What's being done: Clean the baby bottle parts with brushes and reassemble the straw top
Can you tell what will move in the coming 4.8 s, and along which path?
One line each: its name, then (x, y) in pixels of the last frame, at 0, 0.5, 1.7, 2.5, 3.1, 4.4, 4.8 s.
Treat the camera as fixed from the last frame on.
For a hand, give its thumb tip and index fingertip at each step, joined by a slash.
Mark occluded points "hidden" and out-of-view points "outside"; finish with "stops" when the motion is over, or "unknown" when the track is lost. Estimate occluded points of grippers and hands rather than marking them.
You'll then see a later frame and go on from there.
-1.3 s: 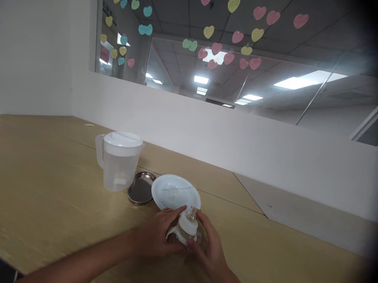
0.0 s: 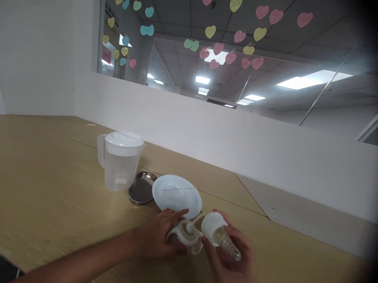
white bottle collar ring: (214, 227) (237, 221) (195, 210) (194, 209) (195, 208) (180, 195) (185, 189)
clear nipple with straw: (226, 241) (246, 239) (201, 207) (199, 205) (200, 205) (186, 192) (189, 184)
right hand: (207, 236)/(223, 231) (221, 225)/(245, 228) (194, 217)/(198, 204) (194, 217)/(197, 203) (194, 215)/(196, 203) (180, 196)/(181, 191) (181, 194)/(187, 186)

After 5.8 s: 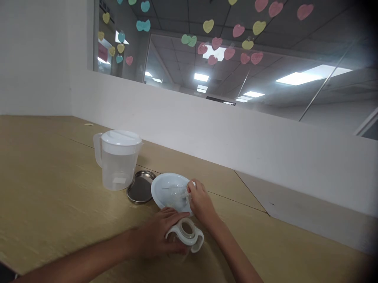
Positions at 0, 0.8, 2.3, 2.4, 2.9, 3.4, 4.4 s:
white bottle collar ring: (189, 191) (181, 206) stops
translucent pitcher with white lid: (119, 160) (119, 160) (131, 150) (139, 153) (145, 165) (150, 181) (113, 155)
left hand: (188, 256)/(192, 216) (160, 198)/(160, 179) (137, 167)/(112, 145) (142, 174)/(124, 148) (146, 182)/(142, 161) (132, 193)/(129, 163) (117, 159)/(93, 148)
right hand: (196, 196)/(186, 192) (184, 198)/(183, 203) (196, 188)/(194, 193) (196, 189)/(194, 192) (194, 189)/(193, 188) (195, 187)/(194, 185) (197, 187)/(195, 184)

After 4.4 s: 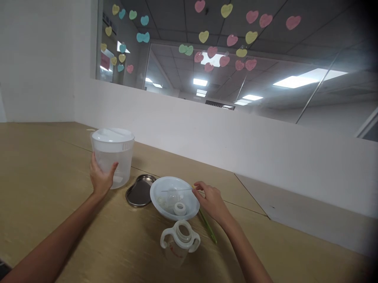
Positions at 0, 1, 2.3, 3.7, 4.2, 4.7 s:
translucent pitcher with white lid: (113, 158) (119, 163) stops
yellow sponge brush with green handle: (206, 223) (206, 223) (210, 228) (206, 201) stops
thin wire straw brush: (176, 190) (176, 190) (176, 190) (187, 187) (186, 186) (169, 181)
left hand: (117, 162)/(94, 151) (119, 166)/(102, 156) (176, 179)/(177, 174) (184, 200)/(183, 199) (179, 202)/(179, 201) (173, 198)/(175, 198)
right hand: (195, 189)/(193, 187) (195, 188)/(194, 187) (203, 213)/(202, 216) (205, 214)/(204, 205) stops

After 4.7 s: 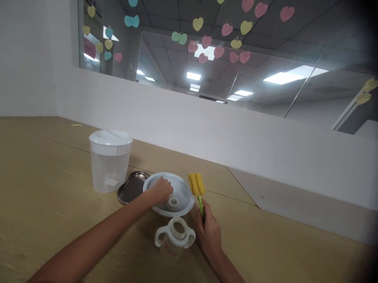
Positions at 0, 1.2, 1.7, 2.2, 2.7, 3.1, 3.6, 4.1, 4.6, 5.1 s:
clear nipple with straw: hidden hidden hidden hidden hidden hidden (180, 178) (185, 165) (187, 171) (186, 164)
yellow sponge brush with green handle: (199, 196) (201, 195) (199, 195) (199, 196) (199, 196) (199, 195) (200, 196) (196, 197) (203, 194) (187, 199)
left hand: (168, 194)/(170, 194) (161, 205)/(164, 204) (160, 209)/(162, 200) (165, 210)/(162, 202) (164, 207)/(167, 202) (173, 203)/(166, 206) (179, 171)/(183, 180) (185, 169)/(186, 170) (189, 178)/(186, 176) (188, 170)/(184, 166)
right hand: (198, 209)/(197, 200) (200, 207)/(198, 198) (200, 208)/(198, 199) (200, 208)/(198, 199) (199, 208)/(197, 199) (199, 208)/(197, 199) (199, 208)/(198, 199) (196, 211)/(195, 197) (202, 205)/(202, 192) (195, 213)/(188, 199)

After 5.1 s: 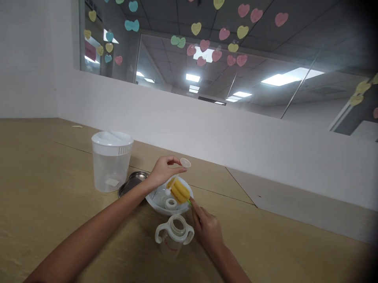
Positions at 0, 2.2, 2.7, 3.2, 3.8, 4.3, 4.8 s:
clear nipple with straw: (185, 164) (142, 179) stops
yellow sponge brush with green handle: (186, 197) (200, 195) (199, 195) (198, 196) stops
left hand: (187, 169)/(183, 166) (135, 194)/(137, 189) (136, 200)/(133, 196) unknown
right hand: (194, 211)/(187, 197) (199, 205)/(195, 199) (199, 206)/(195, 201) (198, 206)/(194, 203) stops

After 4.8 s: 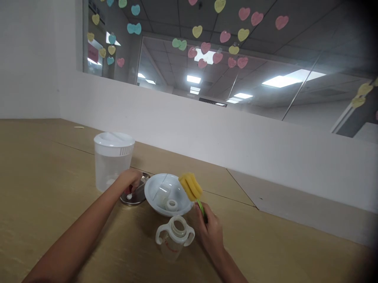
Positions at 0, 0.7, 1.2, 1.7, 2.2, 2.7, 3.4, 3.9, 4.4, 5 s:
clear bottle cap: (164, 194) (164, 194) (164, 194) (164, 194) hidden hidden (165, 193) (180, 165) (189, 180) (181, 173)
left hand: (142, 185)/(140, 183) (134, 198)/(134, 195) (129, 199)/(133, 196) (148, 174)/(148, 173) (168, 198)/(168, 194) (167, 198)/(173, 195) (166, 193)/(171, 186) (178, 158)/(176, 157) (191, 184)/(194, 171) (185, 184)/(183, 168)

